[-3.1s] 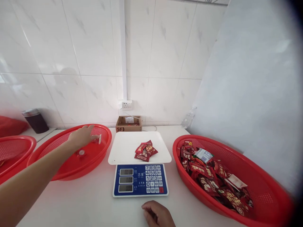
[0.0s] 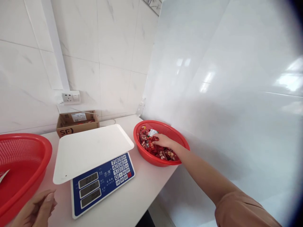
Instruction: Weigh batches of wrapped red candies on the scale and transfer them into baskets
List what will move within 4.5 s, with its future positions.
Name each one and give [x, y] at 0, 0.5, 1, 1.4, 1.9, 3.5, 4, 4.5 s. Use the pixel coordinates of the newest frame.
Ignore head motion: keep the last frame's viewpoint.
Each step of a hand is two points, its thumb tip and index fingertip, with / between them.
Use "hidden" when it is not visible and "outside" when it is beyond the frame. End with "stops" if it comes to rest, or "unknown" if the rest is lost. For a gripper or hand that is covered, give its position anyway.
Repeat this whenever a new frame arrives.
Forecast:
handful of red and orange candies: [154, 140] [151, 145] [145, 126] [106, 137] [106, 143] [103, 152] stops
red candy with white heart label: hidden hidden hidden hidden hidden [158, 139] [157, 135] [143, 134]
right hand: [152, 142]/[152, 139] [154, 150]/[150, 145] [145, 128]/[142, 124] [103, 141]/[103, 137] [105, 141]/[107, 139] [160, 139]/[157, 137] [160, 136]/[157, 135] [145, 132]/[144, 131]

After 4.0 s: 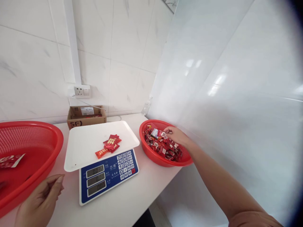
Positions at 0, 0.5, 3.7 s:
red candy with white heart label: [163, 135] [151, 132] [100, 145]
right hand: [167, 136]/[164, 134] [152, 131]/[151, 129] [155, 136]/[155, 138]

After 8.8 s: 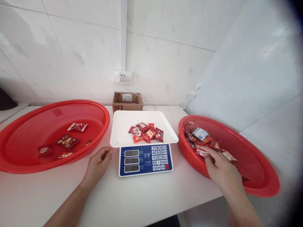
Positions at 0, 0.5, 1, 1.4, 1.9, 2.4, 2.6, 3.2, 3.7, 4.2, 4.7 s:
small red and white candy: [203, 153] [207, 153] [209, 156] [209, 157] [206, 153] [204, 152] [204, 152] [204, 152] [204, 152] [208, 151] [208, 154]
right hand: [207, 155]/[201, 147] [202, 153]/[204, 150] [204, 155]/[203, 153] [204, 154]/[203, 154] [205, 154]/[201, 149] [207, 155]/[200, 147] [206, 155]/[201, 147] [206, 155]/[201, 147] [206, 155]/[200, 147] [203, 152]/[207, 145] [206, 154]/[203, 149]

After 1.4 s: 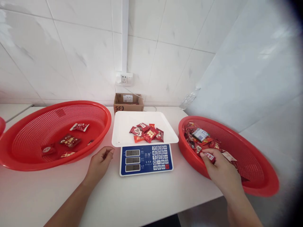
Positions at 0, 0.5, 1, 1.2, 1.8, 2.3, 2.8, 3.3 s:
small red and white candy: [209, 156] [205, 153] [204, 152] [204, 152] [203, 152] [204, 152] [207, 151] [208, 154]
right hand: [203, 154]/[203, 154] [205, 154]/[200, 149] [206, 155]/[200, 147] [206, 155]/[201, 147] [205, 155]/[201, 147] [205, 155]/[200, 147] [203, 152]/[206, 145] [206, 154]/[203, 149]

